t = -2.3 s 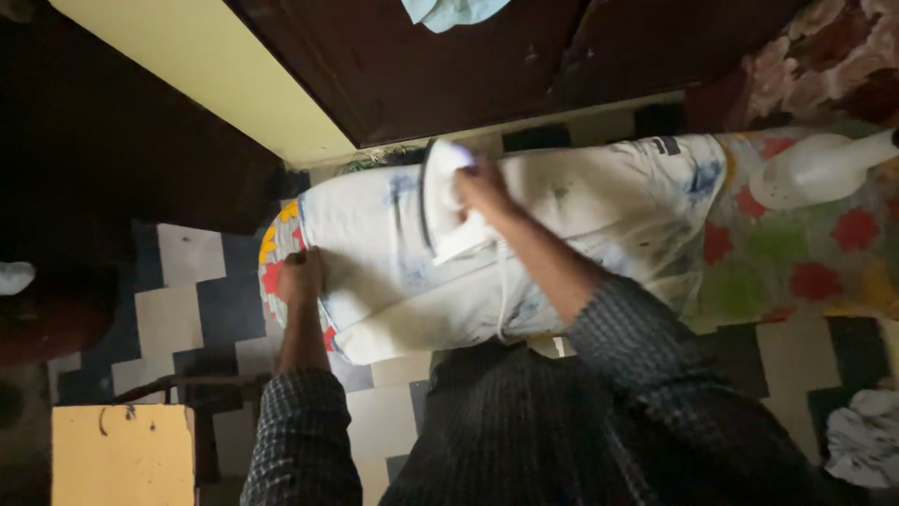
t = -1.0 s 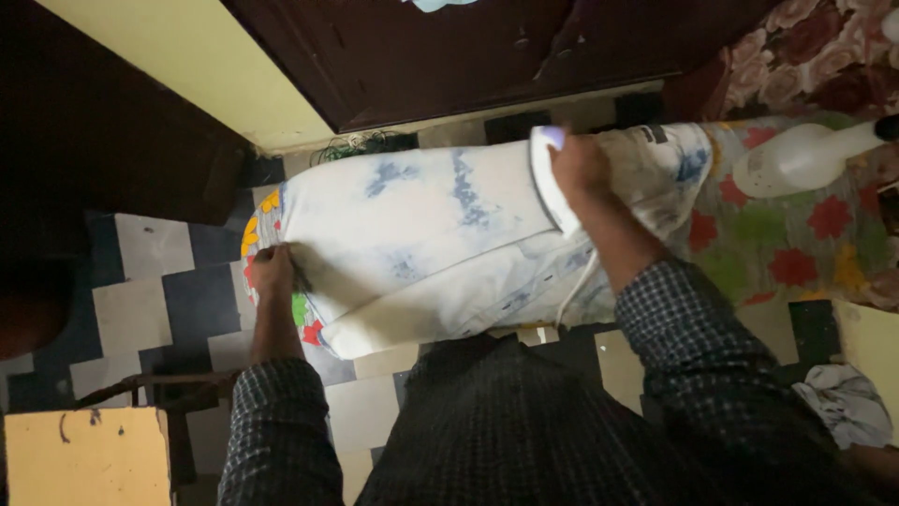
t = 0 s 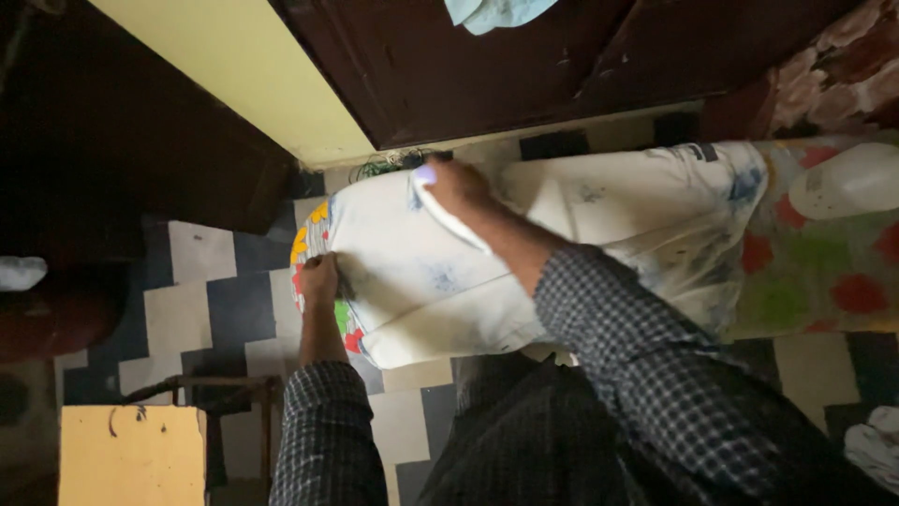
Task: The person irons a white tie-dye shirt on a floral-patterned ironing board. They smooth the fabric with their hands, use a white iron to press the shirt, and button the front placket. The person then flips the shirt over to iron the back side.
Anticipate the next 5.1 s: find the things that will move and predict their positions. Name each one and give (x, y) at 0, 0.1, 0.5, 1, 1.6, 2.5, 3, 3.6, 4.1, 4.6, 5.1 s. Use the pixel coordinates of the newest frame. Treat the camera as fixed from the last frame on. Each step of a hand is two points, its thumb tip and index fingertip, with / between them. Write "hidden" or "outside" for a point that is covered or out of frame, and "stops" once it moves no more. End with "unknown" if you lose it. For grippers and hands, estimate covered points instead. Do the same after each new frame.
white and purple iron: (449, 214) (426, 214) (448, 200) (615, 198) (541, 204) (373, 225) (388, 286) (441, 219) (587, 223) (649, 224) (543, 197)
white and blue tie-dye shirt: (527, 253) (538, 238) (540, 226) (520, 251) (526, 256) (488, 270) (519, 243) (508, 264) (518, 267) stops
left hand: (330, 255)/(326, 258) (330, 252)/(327, 256) (328, 252)/(327, 256) (331, 251)/(327, 256) (330, 258)/(334, 254) (340, 268)/(334, 269) (328, 264)/(337, 267) (342, 269)/(329, 272) (428, 241)/(403, 210) (421, 241)/(390, 216) (396, 289)/(371, 265)
right hand: (425, 188)/(430, 167) (396, 197)/(399, 172) (438, 172)/(442, 159) (613, 162)/(634, 153) (524, 176)/(539, 153) (346, 208)/(354, 188) (373, 292)/(368, 271) (422, 194)/(437, 179) (588, 193)/(611, 182) (653, 188)/(678, 176) (524, 169)/(541, 147)

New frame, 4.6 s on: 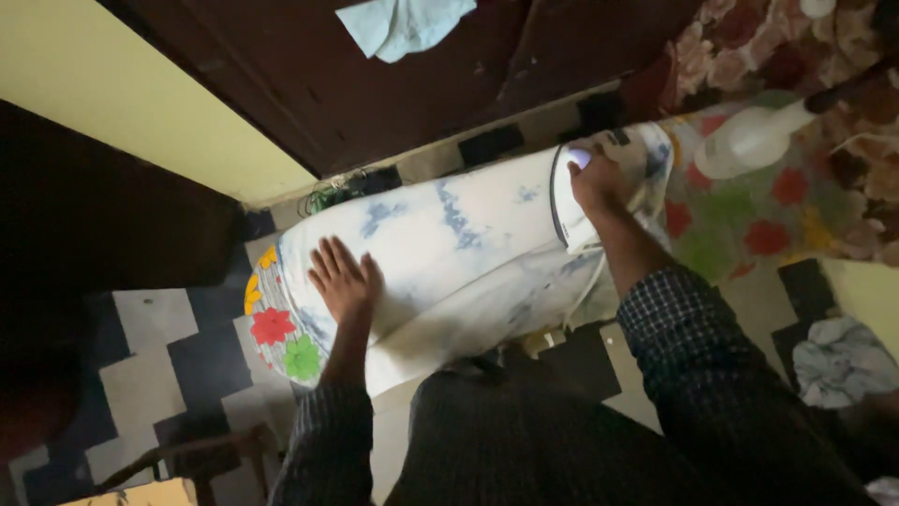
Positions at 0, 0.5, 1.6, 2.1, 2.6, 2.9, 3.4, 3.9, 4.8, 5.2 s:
white and purple iron: (575, 197) (476, 189) (520, 200) (540, 188) (461, 194) (414, 213) (363, 225) (315, 255) (582, 215) (673, 275)
white and blue tie-dye shirt: (471, 253) (471, 253) (471, 253) (468, 268) (470, 277) (468, 282) (462, 286) (477, 266) (460, 272) (463, 252)
left hand: (365, 254)/(329, 237) (349, 306)/(320, 288) (334, 242)/(305, 223) (275, 248)/(256, 263) (257, 256)/(261, 263) (259, 256)/(261, 268) (254, 259)/(256, 267) (255, 257)/(256, 267) (262, 240)/(227, 244) (452, 239)/(437, 202)
right hand: (571, 164)/(591, 148) (450, 167)/(463, 143) (502, 169)/(516, 154) (518, 163)/(536, 147) (431, 178)/(441, 156) (383, 200)/(389, 178) (327, 215)/(334, 183) (289, 253)/(289, 228) (580, 185)/(604, 177) (688, 270)/(700, 275)

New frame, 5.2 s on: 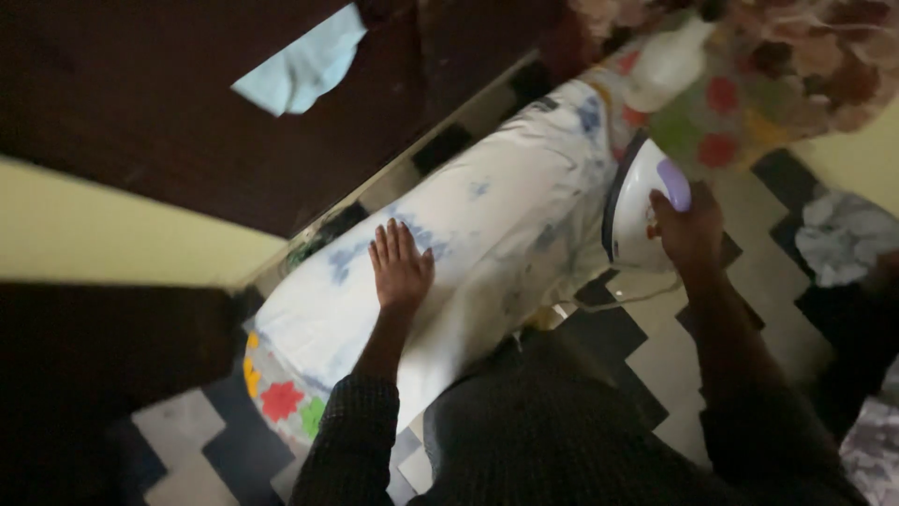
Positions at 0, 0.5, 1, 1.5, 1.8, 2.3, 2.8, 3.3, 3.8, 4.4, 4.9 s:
white and purple iron: (643, 204) (767, 147) (738, 132) (744, 130) (716, 124) stops
white and blue tie-dye shirt: (449, 253) (449, 253) (449, 253) (449, 253) (449, 253) (449, 253) (449, 253) (433, 262) (435, 259) (442, 256) (450, 246)
left hand: (426, 251)/(399, 223) (508, 210)/(484, 177) (532, 215)/(508, 185) (534, 278)/(518, 237) (481, 296)/(472, 267) (478, 340)/(465, 311) (480, 345)/(469, 325) (413, 362)/(407, 354) (237, 344)/(232, 347) (306, 357)/(305, 368) (252, 439)/(256, 420)
right hand: (654, 195)/(667, 195) (779, 163)/(802, 153) (728, 152)/(753, 140) (727, 160)/(736, 150) (722, 174)/(735, 166) (563, 223)/(556, 199) (544, 274)/(532, 249) (551, 209)/(551, 201) (551, 100)/(547, 91) (556, 122)/(579, 112) (611, 126)/(602, 132)

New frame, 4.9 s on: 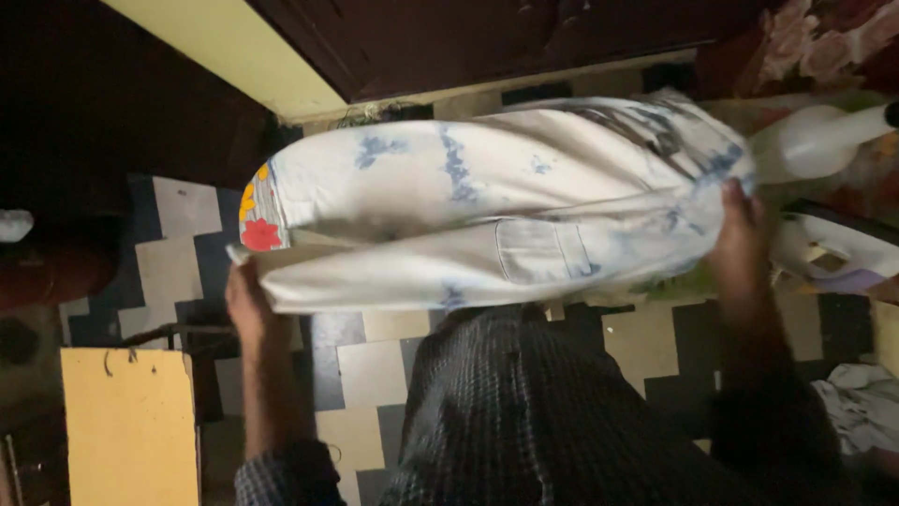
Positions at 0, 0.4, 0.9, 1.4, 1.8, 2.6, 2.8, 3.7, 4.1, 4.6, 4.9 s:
white and blue tie-dye shirt: (499, 208) (497, 235) (483, 219) (483, 216) (469, 204) (488, 207) (488, 207) (466, 214) (462, 218) (460, 217) (454, 224)
left hand: (240, 265)/(253, 253) (273, 327)/(286, 317) (330, 253)/(329, 245) (455, 295)/(455, 280) (560, 167)/(565, 144) (348, 287)/(342, 277) (408, 336)/(411, 321) (541, 291)/(534, 281) (491, 297)/(491, 282) (580, 288)/(582, 259) (481, 290)/(478, 284)
right hand: (728, 189)/(715, 189) (721, 301)/(709, 281) (628, 111)/(646, 89) (605, 116)/(595, 108) (622, 185)/(611, 178) (640, 300)/(639, 289) (611, 324)/(607, 309) (607, 236)/(607, 232) (606, 237)/(609, 222) (606, 269)/(605, 255) (642, 264)/(640, 252)

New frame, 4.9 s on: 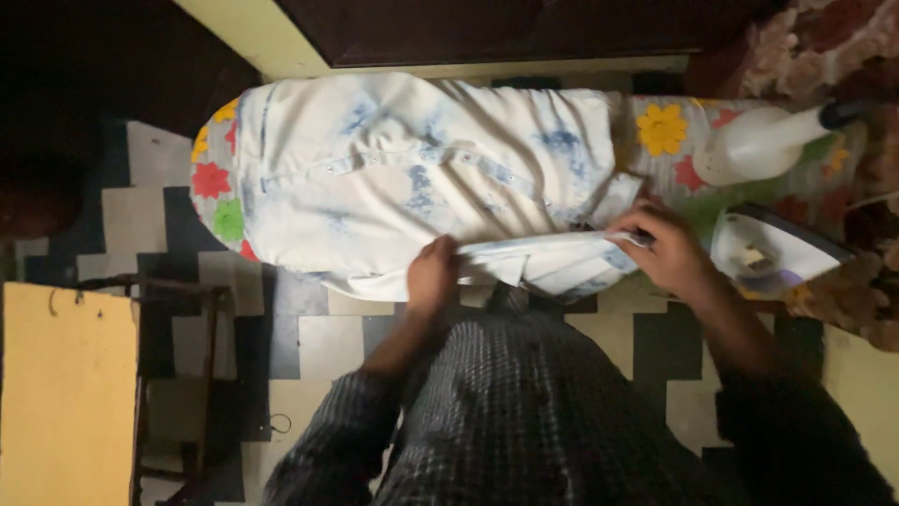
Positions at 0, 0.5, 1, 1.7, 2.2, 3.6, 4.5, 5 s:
white and blue tie-dye shirt: (435, 186) (446, 182) (461, 177) (471, 173) (495, 173) (472, 183) (470, 178) (469, 187)
left hand: (455, 256)/(453, 249) (254, 271)/(265, 250) (277, 141)/(276, 136) (535, 172)/(550, 152) (565, 183)/(578, 162) (592, 175)/(589, 171) (600, 179)/(594, 172) (586, 187)/(587, 186)
right hand: (614, 243)/(614, 230) (638, 242)/(632, 233) (625, 208)/(637, 196) (672, 189)/(689, 186) (651, 199)/(664, 186) (626, 201)/(620, 187) (613, 204)/(617, 194) (605, 195)/(608, 187)

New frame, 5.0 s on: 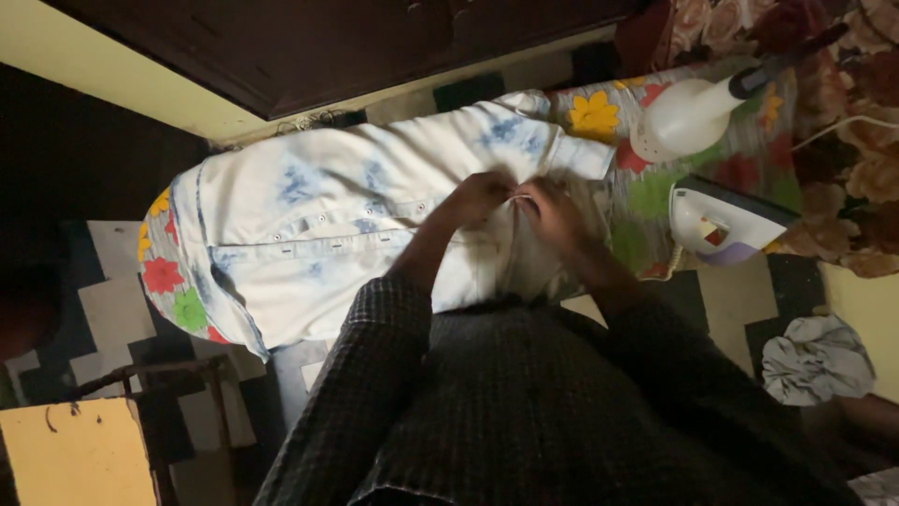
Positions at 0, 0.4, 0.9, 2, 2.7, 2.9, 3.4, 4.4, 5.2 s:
left hand: (505, 195)/(507, 193) (511, 199)/(513, 191) (507, 193)/(509, 190) (515, 198)/(514, 190) (520, 197)/(514, 179) (524, 201)/(523, 194) (527, 196)/(520, 191) (461, 207)/(462, 188) (464, 189)/(467, 184)
right hand: (518, 202)/(519, 194) (519, 201)/(519, 188) (518, 197)/(518, 189) (521, 189)/(524, 184) (523, 191)/(523, 185) (525, 192)/(524, 181) (534, 194)/(532, 180) (473, 224)/(473, 206) (472, 209)/(473, 193)

